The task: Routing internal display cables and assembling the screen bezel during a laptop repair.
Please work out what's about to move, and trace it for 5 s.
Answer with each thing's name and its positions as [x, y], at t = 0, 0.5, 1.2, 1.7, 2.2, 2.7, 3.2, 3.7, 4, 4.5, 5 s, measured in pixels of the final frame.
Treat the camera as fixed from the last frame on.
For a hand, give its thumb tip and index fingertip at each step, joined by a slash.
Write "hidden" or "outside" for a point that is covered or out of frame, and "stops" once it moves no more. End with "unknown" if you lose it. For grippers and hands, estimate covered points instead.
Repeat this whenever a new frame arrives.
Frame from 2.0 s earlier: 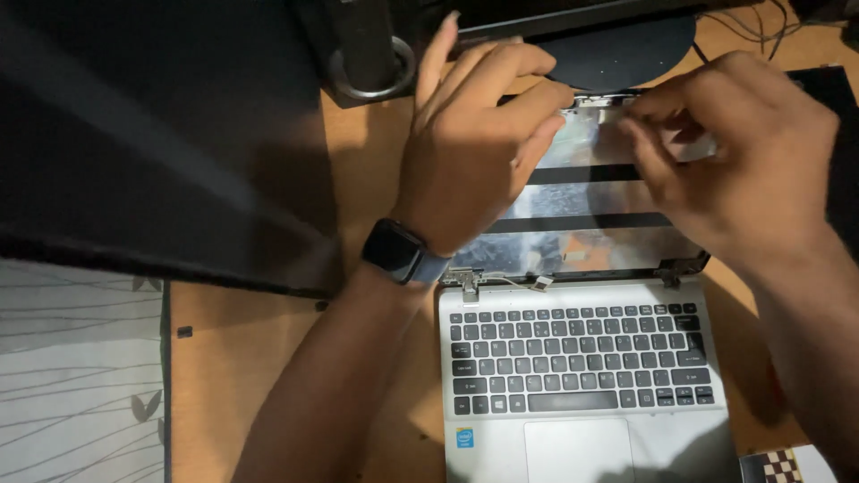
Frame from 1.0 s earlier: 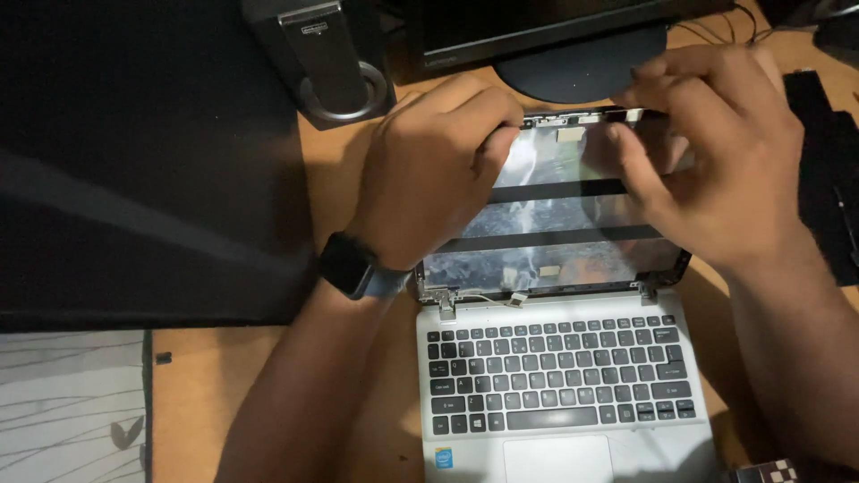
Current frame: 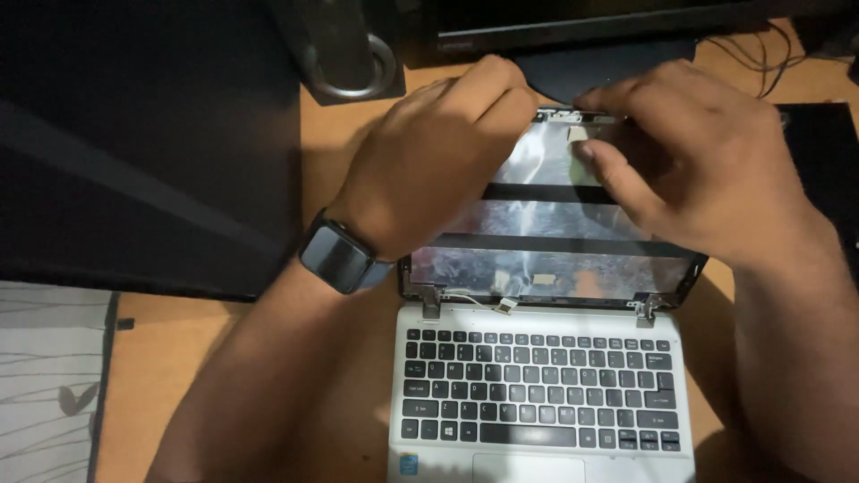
thin webcam cable: [540, 113] [546, 112] hidden hidden hidden hidden hidden [499, 107] stops
left hand: [471, 131]/[507, 130] [482, 115]/[515, 127] [512, 101]/[530, 118] [520, 106]/[534, 123] [502, 93]/[519, 133] [508, 95]/[523, 126] [507, 94]/[523, 134] [488, 51]/[517, 61] [422, 34]/[421, 77] [385, 254]/[391, 253] [403, 251]/[404, 230]
right hand: [585, 143]/[593, 110] [582, 141]/[589, 107] [583, 146]/[589, 108] [585, 143]/[593, 109] [582, 147]/[592, 108] [581, 147]/[591, 108] [582, 145]/[592, 108] [583, 144]/[589, 108] [589, 146]/[593, 107] [596, 135]/[598, 86] [593, 140]/[593, 85]

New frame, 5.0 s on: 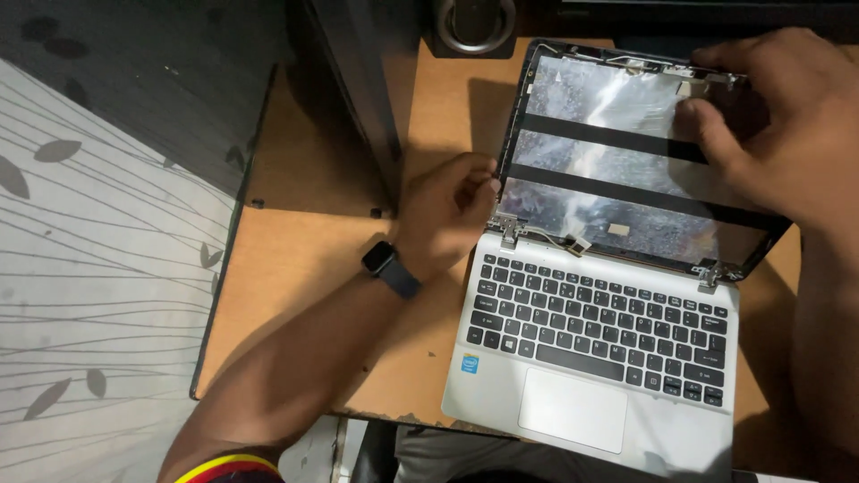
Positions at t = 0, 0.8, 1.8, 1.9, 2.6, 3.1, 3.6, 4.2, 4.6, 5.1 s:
thin webcam cable: [607, 60] [607, 60] [587, 44] [580, 47] [555, 52] hidden hidden hidden hidden [582, 55]
left hand: [494, 186]/[496, 170] [488, 191]/[493, 173] [488, 189]/[495, 173] [490, 190]/[497, 173] [484, 189]/[494, 175] [483, 189]/[492, 179] [485, 189]/[493, 177] [483, 189]/[493, 175] [479, 190]/[486, 186] [481, 187]/[486, 183]
right hand: [690, 106]/[701, 56] [753, 105]/[742, 78] [592, 33]/[577, 18] [585, 39]/[577, 23] [573, 53]/[551, 18] [569, 46]/[551, 16] [555, 47]/[551, 44] [546, 47]/[543, 40] [548, 48]/[549, 34] [582, 28]/[581, 20]

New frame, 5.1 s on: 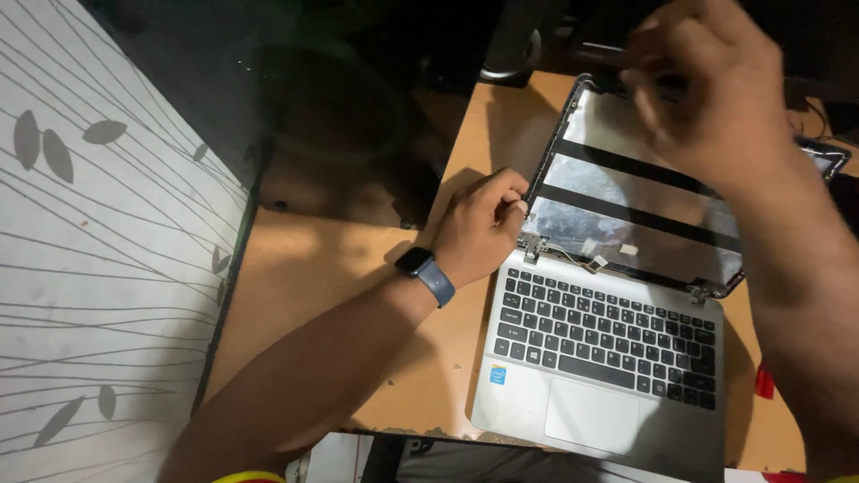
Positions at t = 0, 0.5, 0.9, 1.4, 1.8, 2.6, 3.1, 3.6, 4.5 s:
thin webcam cable: [604, 87] [604, 87] [588, 90] [588, 87] [624, 102] [618, 102] [602, 99] [614, 104] [610, 101]
left hand: [515, 203]/[520, 200] [566, 102]/[568, 67] [572, 86]/[586, 75] [578, 91]/[584, 84] [580, 92]/[586, 94] [584, 90]/[588, 92] [579, 86]/[584, 89] stops
right hand: [632, 69]/[636, 62] [668, 120]/[675, 108] [612, 102]/[627, 97] [599, 89]/[615, 76] [667, 118]/[676, 111] [655, 111]/[667, 105] [641, 114]/[649, 112] [741, 140]/[744, 139] [672, 108]/[686, 111]

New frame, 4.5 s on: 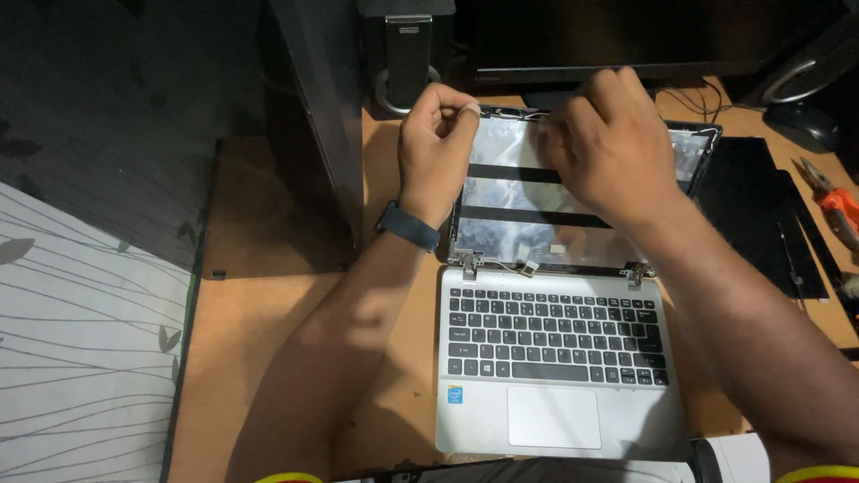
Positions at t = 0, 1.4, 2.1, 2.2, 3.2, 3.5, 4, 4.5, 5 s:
thin webcam cable: [510, 115] [515, 113] [564, 115] [564, 113] [580, 107] stops
left hand: [471, 108]/[474, 112] [490, 112]/[481, 102] [554, 122]/[551, 123] [555, 121]/[549, 121] [543, 108]/[549, 129] [544, 107]/[554, 125] [547, 104]/[557, 127] [546, 101]/[557, 126] [542, 102]/[552, 121]
right hand: [555, 116]/[565, 117] [602, 133]/[612, 124] [621, 111]/[626, 105] [604, 117]/[607, 104] [593, 129]/[593, 107] [590, 130]/[592, 108] [589, 131]/[590, 108] [597, 122]/[590, 117] [594, 122]/[591, 116]

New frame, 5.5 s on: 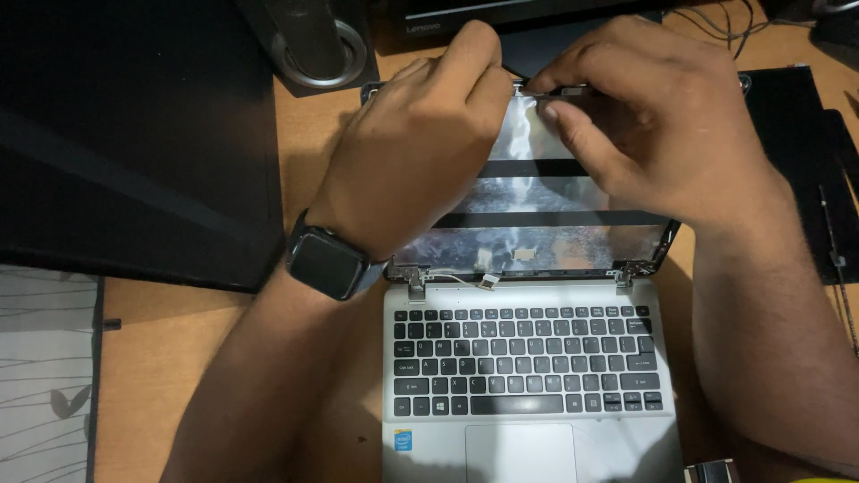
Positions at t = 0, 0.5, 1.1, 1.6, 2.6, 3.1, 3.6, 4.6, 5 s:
left hand: [445, 68]/[470, 104] [455, 71]/[473, 117] [464, 84]/[477, 129] [470, 82]/[480, 130] [445, 65]/[473, 104] [440, 59]/[468, 93] [442, 57]/[474, 95] [445, 54]/[477, 87] [452, 51]/[478, 94]

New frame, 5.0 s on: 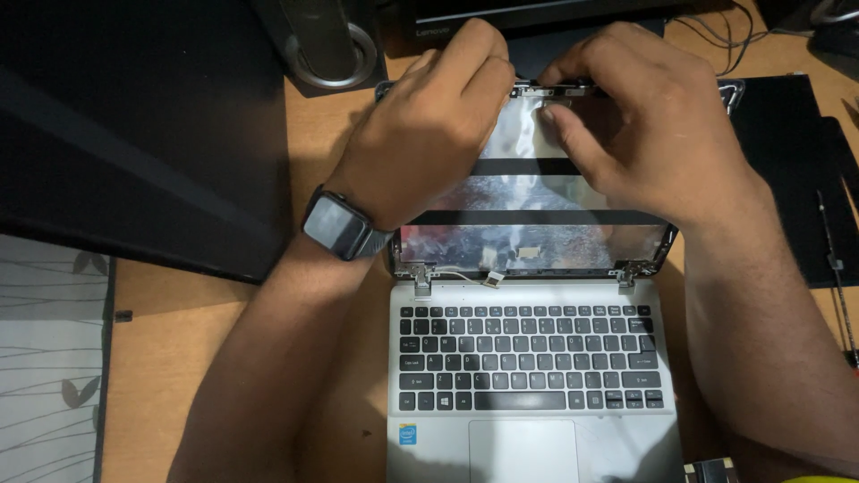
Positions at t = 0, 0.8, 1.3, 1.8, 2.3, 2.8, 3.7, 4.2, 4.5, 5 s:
left hand: [465, 53]/[488, 95] [461, 60]/[484, 104] [459, 58]/[480, 111] [457, 59]/[481, 106] [464, 62]/[485, 106] [460, 63]/[483, 104] [470, 68]/[489, 110] [466, 59]/[489, 95] [461, 62]/[489, 93] [499, 67]/[493, 91]

